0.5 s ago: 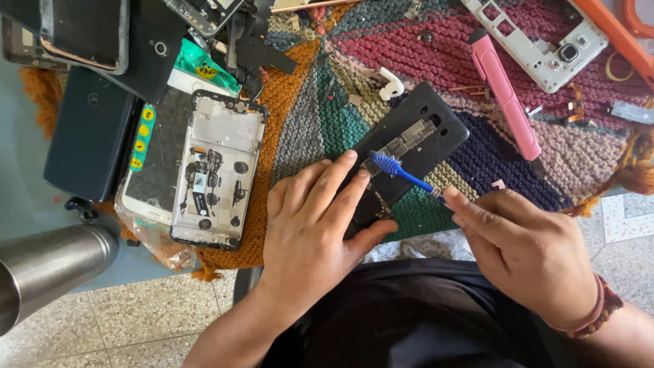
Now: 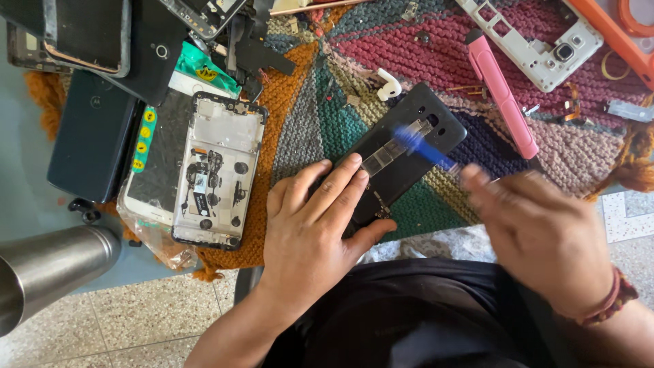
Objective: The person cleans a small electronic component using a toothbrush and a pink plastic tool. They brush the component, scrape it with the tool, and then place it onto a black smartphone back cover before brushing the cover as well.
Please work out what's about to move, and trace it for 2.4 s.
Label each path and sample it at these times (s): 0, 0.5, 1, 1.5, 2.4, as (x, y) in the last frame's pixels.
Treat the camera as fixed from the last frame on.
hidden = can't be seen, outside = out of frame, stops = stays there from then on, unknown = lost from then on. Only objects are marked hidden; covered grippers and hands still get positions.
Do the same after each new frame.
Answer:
blue toothbrush: (439, 159) (452, 148) (452, 147) (435, 166) (451, 152)

